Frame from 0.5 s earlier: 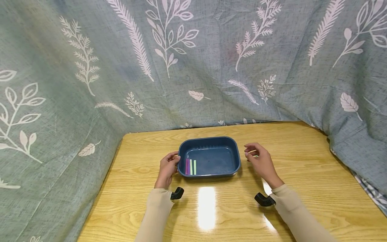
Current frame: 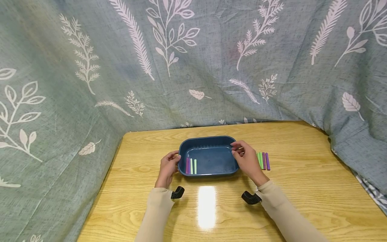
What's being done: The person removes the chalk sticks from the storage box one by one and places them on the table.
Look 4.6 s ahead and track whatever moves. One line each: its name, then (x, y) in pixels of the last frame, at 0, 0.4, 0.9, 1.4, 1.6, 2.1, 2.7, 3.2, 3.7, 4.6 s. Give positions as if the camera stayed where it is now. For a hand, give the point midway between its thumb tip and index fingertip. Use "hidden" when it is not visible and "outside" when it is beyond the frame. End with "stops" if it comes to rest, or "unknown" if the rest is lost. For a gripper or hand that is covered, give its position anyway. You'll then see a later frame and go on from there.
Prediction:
pale green chalk stick: (195, 167) (195, 167) (195, 167) (195, 167) (195, 167) (195, 167) (196, 167) (197, 167) (197, 164) (221, 153)
right hand: (227, 149) (214, 149) (200, 153) (190, 154) (189, 154) (191, 158) (191, 163) (193, 164) (192, 159) (218, 146)

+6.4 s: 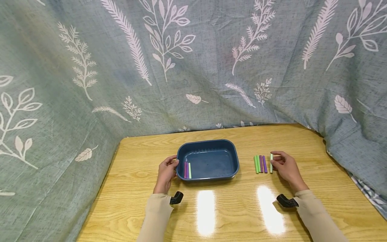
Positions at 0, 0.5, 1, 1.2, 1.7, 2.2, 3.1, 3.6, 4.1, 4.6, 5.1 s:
right hand: (268, 158) (266, 158) (266, 158) (266, 157) (262, 152) (248, 148) (223, 148) (206, 153) (191, 157) (186, 157) (186, 161)

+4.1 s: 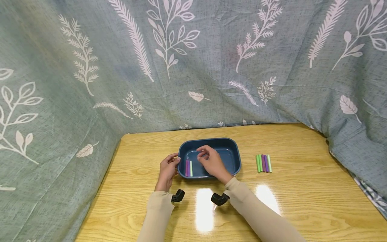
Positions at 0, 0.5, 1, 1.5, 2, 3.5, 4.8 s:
pale green chalk stick: (191, 169) (191, 169) (191, 169) (191, 169) (192, 168) (194, 167) (229, 153)
right hand: (193, 155) (188, 155) (188, 159) (186, 164) (185, 165) (188, 161) (226, 146)

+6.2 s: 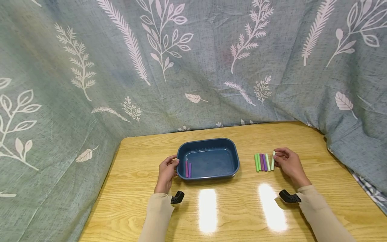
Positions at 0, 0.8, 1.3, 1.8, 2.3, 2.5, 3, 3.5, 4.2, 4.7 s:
right hand: (270, 154) (268, 155) (264, 150) (248, 146) (229, 147) (222, 148) (204, 153) (192, 157) (186, 162) (186, 166)

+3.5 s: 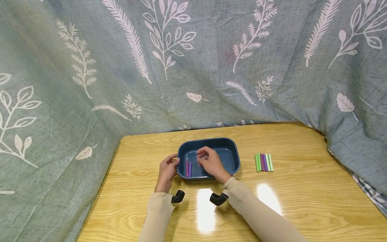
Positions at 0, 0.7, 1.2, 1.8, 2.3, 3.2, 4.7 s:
purple chalk stick: (190, 169) (190, 169) (190, 169) (190, 169) (192, 168) (203, 160) (268, 156)
right hand: (193, 157) (187, 161) (187, 165) (187, 167) (188, 166) (198, 153) (264, 148)

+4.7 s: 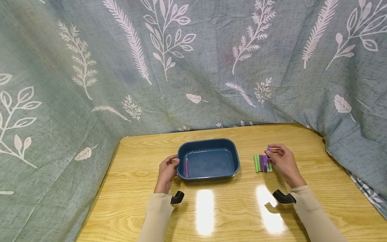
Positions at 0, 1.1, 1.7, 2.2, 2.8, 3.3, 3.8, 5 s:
purple chalk stick: (267, 156) (277, 162) (273, 162) stops
right hand: (263, 149) (274, 155) (272, 155) (273, 153) (262, 148) (250, 145) (238, 144) (204, 150)

